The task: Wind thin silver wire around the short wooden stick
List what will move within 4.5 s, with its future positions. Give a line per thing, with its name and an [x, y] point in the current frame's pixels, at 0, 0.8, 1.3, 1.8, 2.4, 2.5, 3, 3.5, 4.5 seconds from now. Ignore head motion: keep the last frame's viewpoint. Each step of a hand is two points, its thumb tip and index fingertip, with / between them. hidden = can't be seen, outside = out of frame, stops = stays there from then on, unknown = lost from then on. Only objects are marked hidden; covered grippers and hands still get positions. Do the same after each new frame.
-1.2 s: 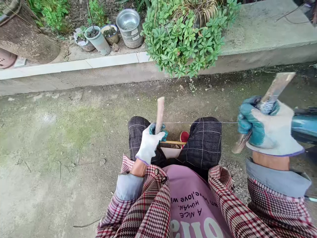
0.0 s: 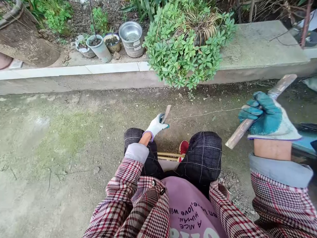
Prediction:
long dark wooden stick wound with silver wire: [262, 111] [208, 105] [188, 100] [163, 100] [167, 94] [170, 92] [182, 90] [179, 121] [180, 117]
short pale wooden stick wound with silver wire: [165, 118] [161, 120] [158, 121] stops
left hand: [167, 126]/[164, 114] [171, 113]/[171, 112] [190, 111]/[184, 114] [168, 105]/[165, 108] [166, 101]/[165, 100] [163, 98]/[162, 95] [170, 101]/[171, 103] [168, 114]/[169, 113] [171, 114]/[171, 114]
right hand: [254, 97]/[261, 101] [200, 95]/[205, 95] [184, 100]/[186, 100] [174, 106]/[173, 103] [172, 104]/[171, 98] [174, 102]/[174, 98] [182, 98]/[183, 100] [186, 122]/[189, 124] [185, 121]/[188, 122]

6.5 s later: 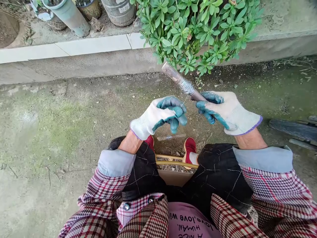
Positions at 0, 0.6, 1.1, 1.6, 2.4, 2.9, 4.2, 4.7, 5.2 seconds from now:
long dark wooden stick wound with silver wire: [189, 90] [182, 86] [181, 81] [197, 71] [198, 76] [200, 79] [201, 83] [205, 81] [208, 81]
left hand: [188, 111]/[182, 111] [172, 110]/[175, 106] [170, 108]/[173, 110] [182, 112]/[183, 110] [180, 115]/[181, 110] [180, 112]/[181, 108] [185, 120]/[182, 115] [198, 124]/[184, 114] [192, 119]/[185, 117]
right hand: [192, 102]/[197, 105] [179, 116]/[186, 110] [174, 111]/[187, 109] [183, 102]/[192, 106] [182, 106]/[191, 110] [182, 111]/[191, 108] [183, 105]/[190, 108] [186, 106]/[192, 107] [190, 105]/[195, 111]

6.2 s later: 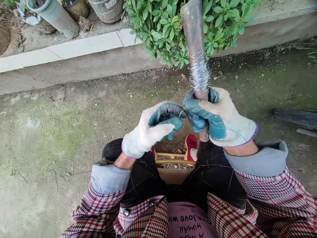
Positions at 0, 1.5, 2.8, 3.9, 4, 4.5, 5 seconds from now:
long dark wooden stick wound with silver wire: [199, 78] [206, 86] [188, 112] [183, 126] [181, 123] [177, 118] [179, 133]
short pale wooden stick wound with silver wire: hidden hidden [166, 143] [157, 149] hidden hidden hidden
left hand: [186, 123]/[183, 117] [175, 119]/[173, 125] [173, 127]/[172, 124] [170, 130]/[170, 129] [171, 130]/[172, 128] [172, 128]/[173, 126] [170, 127]/[167, 124]
right hand: [183, 101]/[190, 107] [188, 112]/[194, 115] [183, 124]/[192, 119] [190, 131]/[190, 129] [188, 129]/[188, 126] [181, 128]/[186, 125] [183, 143]/[188, 137]

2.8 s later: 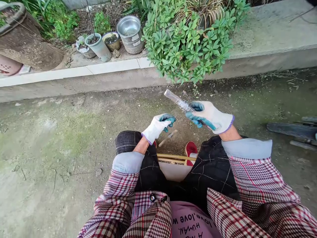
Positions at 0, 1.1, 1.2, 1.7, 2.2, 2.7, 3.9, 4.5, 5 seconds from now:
long dark wooden stick wound with silver wire: [185, 107] [183, 125] [182, 123] [178, 115] [179, 124] [181, 136] [209, 93] [192, 108] [178, 120]
short pale wooden stick wound with silver wire: [168, 138] [160, 146] hidden hidden hidden hidden [164, 141] [167, 141] hidden
left hand: [175, 122]/[174, 121] [172, 127]/[172, 127] [173, 127]/[174, 125] [174, 124]/[175, 123] [172, 124]/[170, 122] [174, 130]/[172, 130] [174, 131]/[174, 130] [173, 130]/[177, 127] [174, 127]/[178, 120]
right hand: [182, 115]/[189, 114] [189, 129]/[189, 129] [187, 127]/[187, 126] [181, 123]/[185, 122] [182, 131]/[186, 129] [190, 139]/[193, 139] [205, 102]/[204, 101] [192, 118]/[193, 114] [181, 126]/[184, 125]

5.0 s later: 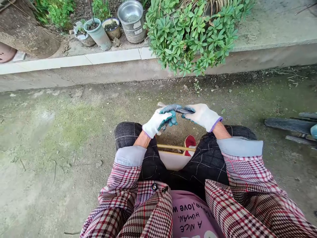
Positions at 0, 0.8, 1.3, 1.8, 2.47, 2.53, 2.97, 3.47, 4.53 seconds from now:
long dark wooden stick wound with silver wire: [180, 110] [183, 122] [186, 107] [186, 104] [208, 87] [210, 87] [223, 99] [197, 123] hidden
short pale wooden stick wound with silver wire: hidden hidden [182, 124] [174, 128] [184, 117] [181, 114] [168, 108] [159, 108] [165, 129]
left hand: [177, 115]/[180, 110] [172, 120]/[172, 121] [176, 123]/[177, 123] [178, 123]/[176, 108] [191, 120]/[186, 118] [188, 116]/[182, 116] [178, 115]/[169, 112] [170, 116]/[163, 112] [150, 101]/[158, 103]
right hand: [183, 116]/[186, 115] [190, 126]/[193, 126] [185, 116]/[189, 115] [187, 115]/[188, 113] [209, 102]/[201, 108] [210, 103]/[204, 108] [209, 119]/[211, 124] [184, 145]/[185, 145] unknown

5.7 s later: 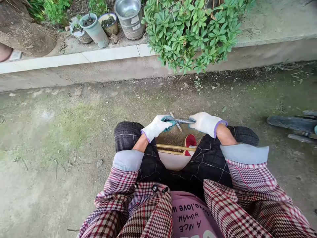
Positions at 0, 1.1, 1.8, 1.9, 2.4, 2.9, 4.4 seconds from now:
long dark wooden stick wound with silver wire: [184, 122] [183, 120] [186, 110] [183, 121] [184, 125] [187, 109] [181, 130]
short pale wooden stick wound with silver wire: [176, 122] hidden hidden [169, 130] [170, 133] [171, 136] hidden
right hand: [190, 127]/[192, 127] [188, 125]/[190, 125] [185, 121]/[185, 119] [186, 130]/[186, 127] [190, 129]/[191, 128] [184, 119]/[188, 117] [187, 137]/[186, 133]

